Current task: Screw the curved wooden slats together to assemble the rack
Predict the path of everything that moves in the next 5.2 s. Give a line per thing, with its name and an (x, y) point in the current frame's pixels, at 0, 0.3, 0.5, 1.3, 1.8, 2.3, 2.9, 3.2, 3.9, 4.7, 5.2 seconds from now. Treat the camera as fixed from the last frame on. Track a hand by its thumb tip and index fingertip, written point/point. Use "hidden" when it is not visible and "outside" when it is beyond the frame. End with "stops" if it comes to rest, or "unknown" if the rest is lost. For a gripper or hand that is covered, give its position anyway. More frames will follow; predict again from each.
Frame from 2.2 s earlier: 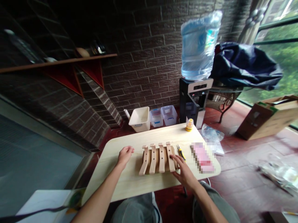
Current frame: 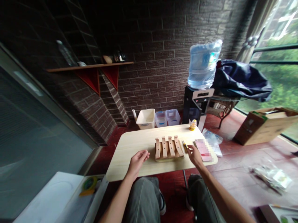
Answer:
yellow and black screwdriver: (186, 147) (186, 147) (186, 147) (181, 185) (179, 194) (186, 200) (190, 196) (189, 192) (182, 185) (166, 132) (163, 132)
small metal screw: hidden hidden hidden hidden (162, 184) (165, 192) (163, 176) (166, 170) (172, 164) (164, 127) (162, 129)
left hand: (149, 152)/(148, 152) (146, 149)/(146, 149) (148, 148)/(148, 146) (163, 175)/(162, 173) (163, 186)/(161, 186) (165, 194)/(164, 194) (173, 183)/(173, 183) (172, 178)/(176, 180) (178, 170)/(182, 171) (166, 129)/(169, 130) (163, 131)/(167, 130)
right hand: (186, 148)/(187, 145) (185, 147)/(186, 145) (185, 148)/(186, 146) (181, 189)/(176, 188) (178, 202)/(175, 194) (193, 207)/(184, 198) (188, 204)/(187, 195) (190, 199)/(188, 190) (182, 193)/(177, 192) (167, 132)/(163, 135) (163, 129)/(164, 138)

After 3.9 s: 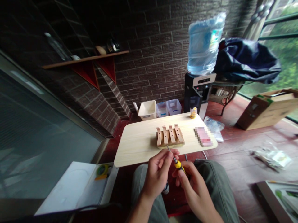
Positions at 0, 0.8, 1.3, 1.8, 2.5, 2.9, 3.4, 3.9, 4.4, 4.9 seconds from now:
yellow and black screwdriver: (179, 166) (165, 120) (162, 120) (163, 122) (164, 125) (163, 126) (163, 127) (167, 123) (179, 118) (181, 120)
small metal screw: (168, 148) (162, 116) (161, 118) hidden hidden (160, 124) (160, 125) hidden hidden hidden
left hand: (172, 152)/(178, 153) (164, 117)/(168, 119) (162, 120)/(166, 119) (160, 123)/(161, 122) (154, 123)/(156, 125) (160, 124)/(160, 125) (158, 124)/(158, 125) (154, 126)/(154, 130) (158, 133)/(157, 137) (157, 135)/(156, 131)
right hand: (178, 172)/(175, 172) (165, 120)/(161, 124) (162, 118)/(164, 127) (161, 124)/(161, 129) (163, 125)/(162, 128) (162, 126)/(162, 129) (162, 127)/(163, 130) (166, 124)/(166, 126) (178, 118)/(178, 119) (179, 120)/(181, 123)

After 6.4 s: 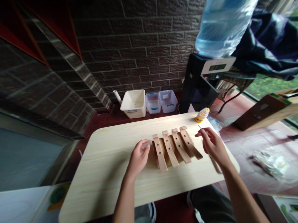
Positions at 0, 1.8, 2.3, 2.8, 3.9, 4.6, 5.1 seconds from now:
wooden rack of curved slats: (175, 148) (169, 150) (169, 150) (169, 149) (170, 151) stops
yellow and black screwdriver: (202, 131) hidden hidden (165, 150) (165, 161) (165, 156) (165, 152)
left hand: (151, 145)/(151, 142) (152, 156)/(154, 151) (153, 160)/(153, 157) (157, 160)/(153, 152) (156, 160)/(155, 148) (158, 163)/(156, 150) (156, 164)/(156, 151)

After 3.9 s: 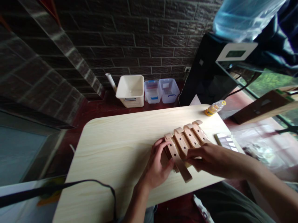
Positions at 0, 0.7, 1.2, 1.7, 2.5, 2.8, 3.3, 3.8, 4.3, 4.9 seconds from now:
yellow and black screwdriver: (188, 160) (186, 154) (185, 150) hidden hidden hidden hidden hidden hidden hidden
left hand: (173, 158)/(171, 144) (174, 161)/(172, 146) (172, 162)/(172, 147) (174, 161)/(172, 147) (175, 162)/(173, 148) (173, 161)/(173, 153) stops

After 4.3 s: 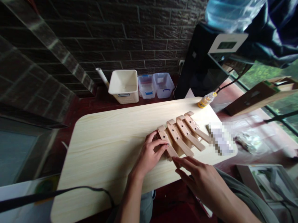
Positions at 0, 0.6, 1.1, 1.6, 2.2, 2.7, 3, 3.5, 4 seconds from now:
right hand: (179, 170)/(170, 158) (183, 160)/(180, 158) (169, 143)/(172, 145) (170, 144)/(173, 147) (169, 145)/(172, 148) stops

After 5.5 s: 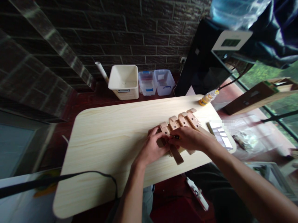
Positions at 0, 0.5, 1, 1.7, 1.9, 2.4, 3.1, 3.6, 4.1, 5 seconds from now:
yellow and black screwdriver: (176, 137) (176, 137) (176, 137) (176, 136) (177, 136) (180, 132) (204, 140) (191, 146) (188, 141) (180, 138)
right hand: (170, 141)/(173, 144) (171, 141)/(174, 145) (172, 141)/(174, 145) (170, 140)/(175, 145) (169, 142)/(175, 144) (172, 135)/(179, 141) (208, 144)/(200, 137) (187, 148)/(185, 146) (181, 142)/(182, 141) (177, 143)/(171, 137)

